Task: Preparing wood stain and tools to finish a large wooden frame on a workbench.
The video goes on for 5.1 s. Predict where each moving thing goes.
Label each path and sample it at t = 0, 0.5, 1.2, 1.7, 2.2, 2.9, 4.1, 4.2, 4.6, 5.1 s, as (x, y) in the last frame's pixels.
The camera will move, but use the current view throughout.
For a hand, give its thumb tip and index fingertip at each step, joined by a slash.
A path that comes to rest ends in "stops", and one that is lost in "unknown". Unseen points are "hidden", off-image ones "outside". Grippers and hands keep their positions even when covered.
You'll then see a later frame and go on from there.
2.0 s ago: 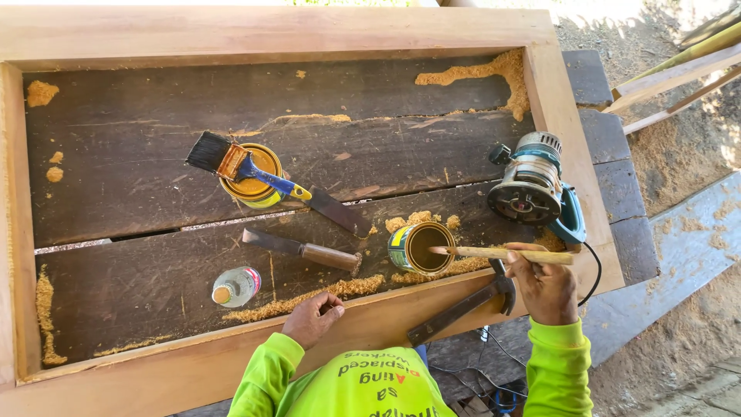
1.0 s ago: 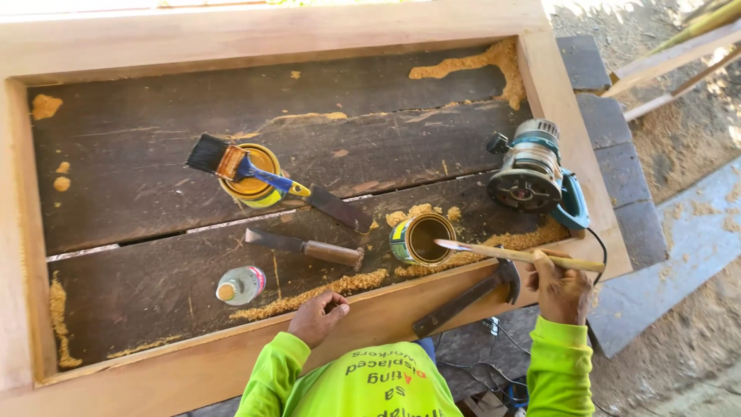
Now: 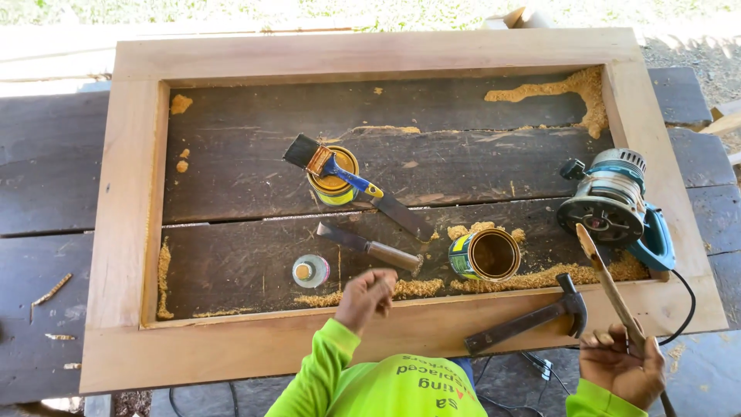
wooden stirring stick: (610, 290) (654, 374) outside outside outside outside hidden hidden hidden hidden
blue-handled paintbrush: (330, 166) (355, 181) (534, 289) outside outside outside (727, 264) (644, 233) (586, 215) (616, 235)
open can of wood stain: (487, 255) (487, 255) (487, 255) (487, 255) (487, 255) hidden (450, 224) (444, 223) (446, 224) (475, 241)
left hand: (389, 280)/(396, 278) (366, 197)/(372, 194) (458, 324)/(462, 319) outside outside outside (480, 262)/(437, 203) (478, 257)/(436, 200) (473, 246)/(451, 198) (505, 262)/(494, 210)
right hand: (654, 346)/(629, 332) outside outside outside outside outside (610, 250)/(600, 259) (571, 236)/(555, 247) (544, 236)/(527, 243) (548, 252)/(537, 259)

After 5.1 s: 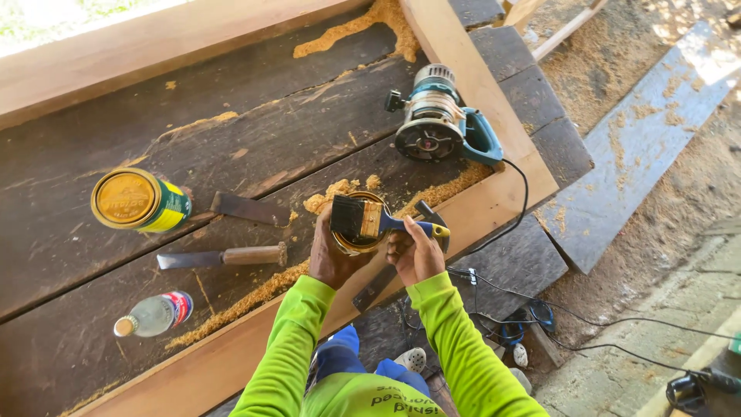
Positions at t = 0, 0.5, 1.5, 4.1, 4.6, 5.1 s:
blue-handled paintbrush: (386, 222) (467, 259) (625, 399) outside hidden hidden
open can of wood stain: (358, 226) (428, 251) (557, 388) outside hidden hidden
left hand: (375, 244)/(339, 204) (459, 282)/(443, 229) outside/(622, 369) unknown
right hand: (411, 220)/(405, 229) (424, 298)/(471, 242) outside/(668, 381) outside (482, 414)/(477, 407) unknown

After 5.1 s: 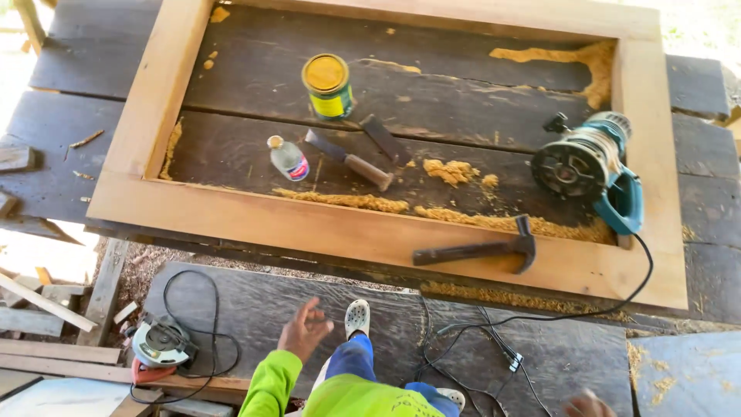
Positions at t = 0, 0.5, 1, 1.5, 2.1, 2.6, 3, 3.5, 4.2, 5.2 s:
small clear bottle with red label: (288, 159) (288, 159) (288, 159) (288, 159) (288, 159) (288, 159) (278, 175) (280, 179) (283, 172) outside
flat dark metal scraper blade: (386, 139) (386, 139) (386, 139) (386, 139) (386, 139) (368, 144) (381, 139) (344, 101) (367, 251) outside
left hand: (332, 330)/(319, 301) (295, 243)/(291, 228) (273, 129)/(263, 123) (298, 133)/(287, 132) (291, 139)/(283, 137) (264, 157)/(252, 125) (282, 179)/(266, 146) (283, 184)/(270, 151) (283, 181)/(280, 144) outside

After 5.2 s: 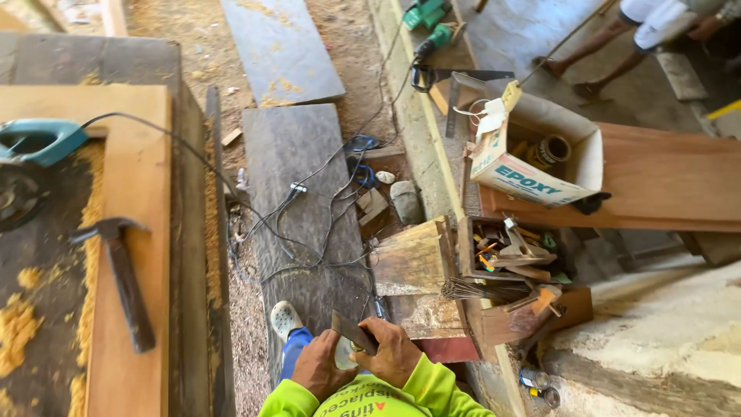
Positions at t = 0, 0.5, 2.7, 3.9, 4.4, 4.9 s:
small clear bottle with red label: (345, 352) (309, 290) (421, 141) (421, 90) (418, 88) (408, 76)
flat dark metal scraper blade: (353, 331) (318, 261) (452, 109) (434, 47) (424, 48) (415, 49)
left hand: (354, 366)/(345, 334) (318, 304)/(321, 267) (182, 306)/(186, 305) unknown
right hand: (353, 356)/(360, 333) (320, 289)/(331, 269) (441, 142)/(458, 148) (435, 80)/(447, 79) (427, 80)/(438, 78) (408, 78)/(432, 79)

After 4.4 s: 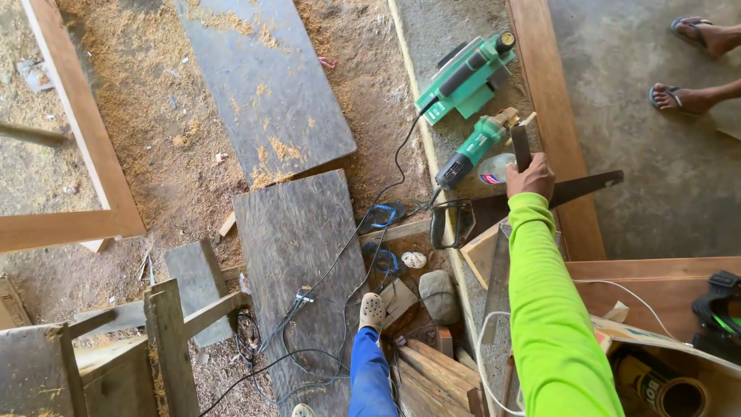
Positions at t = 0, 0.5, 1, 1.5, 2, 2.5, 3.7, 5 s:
flat dark metal scraper blade: (521, 148) (522, 182) (361, 415) outside (503, 402) hidden hidden hidden
right hand: (513, 163)/(527, 160) (496, 187)/(528, 184) outside/(369, 401) outside (499, 406)/(505, 402) (525, 405)/(537, 407) (327, 414)/(338, 400) outside

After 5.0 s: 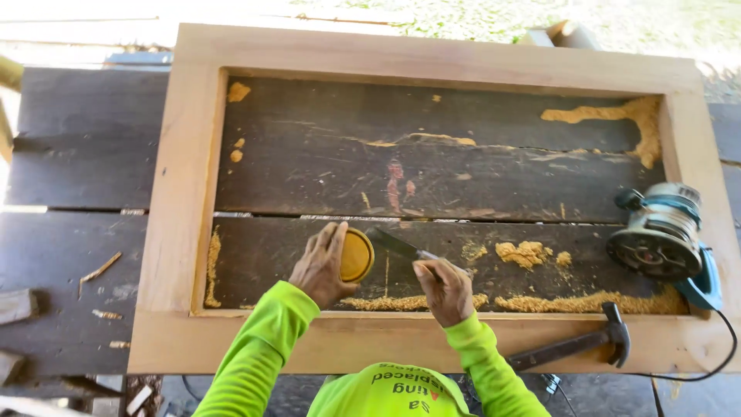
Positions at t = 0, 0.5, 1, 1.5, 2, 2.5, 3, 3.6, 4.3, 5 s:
green and yellow can with orange lid: (350, 255) (338, 266) (330, 265) (321, 259) (318, 263) (323, 261) (324, 260) (326, 263) (337, 266) (332, 262)
left hand: (356, 289)/(340, 220) (344, 268)/(315, 229) (320, 255)/(327, 241) (320, 257)/(326, 244) (316, 263)/(327, 252) (312, 257)/(314, 239) (328, 291)/(315, 255) (332, 296)/(317, 260) (321, 283)/(322, 263) (321, 261)/(325, 246)
right hand: (420, 266)/(420, 264) (339, 213)/(348, 228) (321, 219)/(337, 232) (319, 223)/(329, 227) (321, 258)/(333, 227) (338, 241)/(344, 224) (344, 301)/(344, 230) (344, 301)/(344, 233) (372, 271)/(369, 254) (357, 243)/(362, 252)

